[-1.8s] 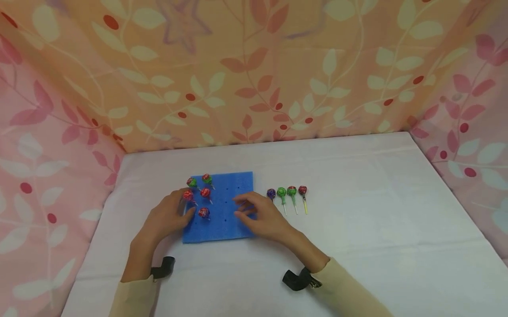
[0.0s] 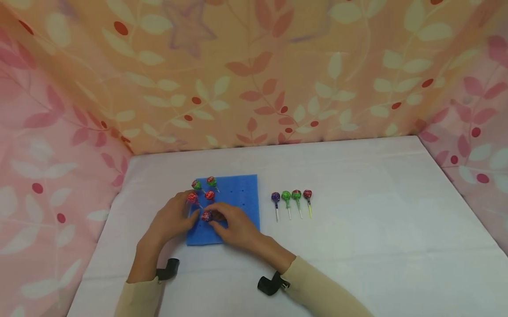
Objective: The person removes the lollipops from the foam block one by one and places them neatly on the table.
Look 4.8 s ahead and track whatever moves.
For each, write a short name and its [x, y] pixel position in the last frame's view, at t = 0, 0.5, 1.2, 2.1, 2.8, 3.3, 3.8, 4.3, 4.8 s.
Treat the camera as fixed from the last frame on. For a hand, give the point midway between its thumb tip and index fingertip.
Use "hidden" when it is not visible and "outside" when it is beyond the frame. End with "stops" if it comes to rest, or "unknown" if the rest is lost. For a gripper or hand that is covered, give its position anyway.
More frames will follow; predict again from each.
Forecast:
purple lollipop: [206, 217] [206, 218] [207, 214] [218, 210] [235, 210] [253, 207] [272, 202] [291, 197] [305, 196]
right hand: [204, 220] [205, 219] [206, 216] [218, 211] [235, 213] [252, 210] [272, 205] [290, 201] [305, 199]

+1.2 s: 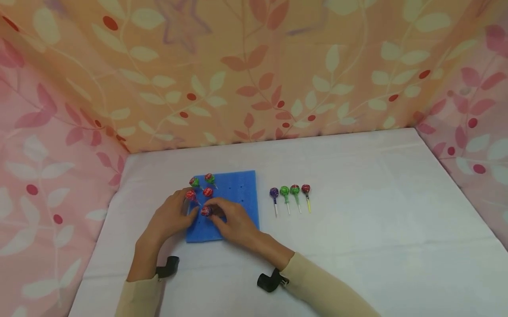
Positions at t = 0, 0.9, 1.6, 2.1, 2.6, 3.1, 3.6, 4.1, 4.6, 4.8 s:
purple lollipop: [206, 211] [217, 207] [234, 207] [251, 204] [270, 199] [289, 193] [304, 192] [312, 191] [315, 190] [316, 189]
right hand: [204, 214] [217, 208] [233, 210] [250, 206] [270, 201] [288, 197] [304, 195] [311, 194] [316, 193] [317, 192]

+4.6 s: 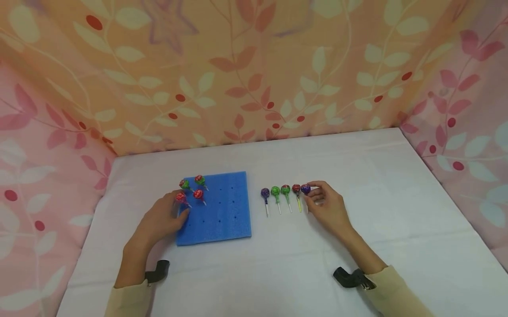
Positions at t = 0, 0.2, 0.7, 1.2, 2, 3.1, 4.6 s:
right hand: [307, 192] [307, 191] [308, 191] [310, 190] [297, 191] [251, 200] [210, 199]

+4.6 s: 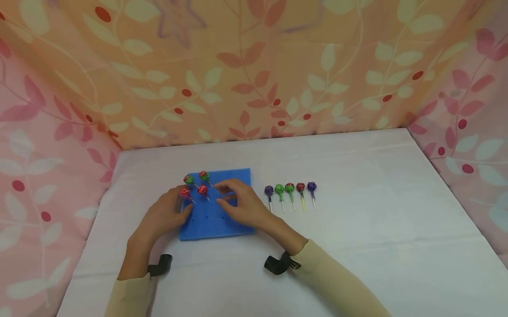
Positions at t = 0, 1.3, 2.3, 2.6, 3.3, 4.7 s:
red lollipop: [202, 190] [202, 191] [201, 188] [201, 188] [216, 190] [260, 185]
right hand: [215, 196] [199, 192] [199, 190] [199, 190] [214, 193] [258, 189]

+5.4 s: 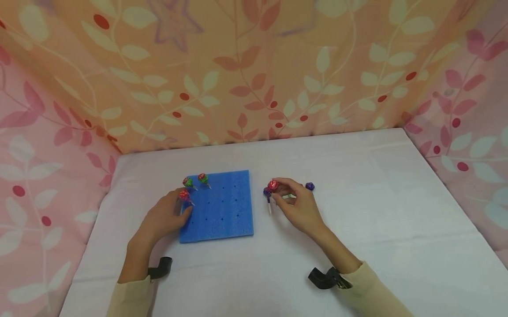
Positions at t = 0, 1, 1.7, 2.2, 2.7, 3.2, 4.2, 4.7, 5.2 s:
red lollipop: [273, 186] [298, 187] [312, 184] [317, 184] [321, 186] stops
right hand: [271, 190] [297, 191] [311, 187] [317, 188] [322, 190] [324, 190] [324, 189] [314, 190] [296, 193]

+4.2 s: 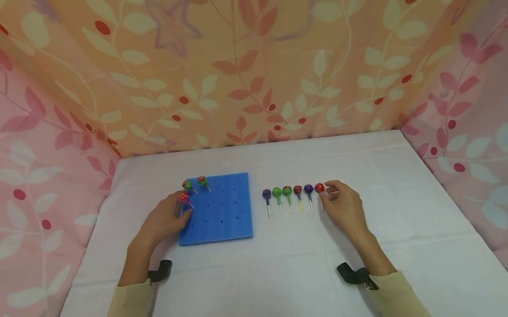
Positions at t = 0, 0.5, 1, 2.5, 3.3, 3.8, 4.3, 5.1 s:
right hand: [322, 191] [313, 191] [295, 194] [224, 201] [207, 199] [192, 200] [186, 200] [184, 200]

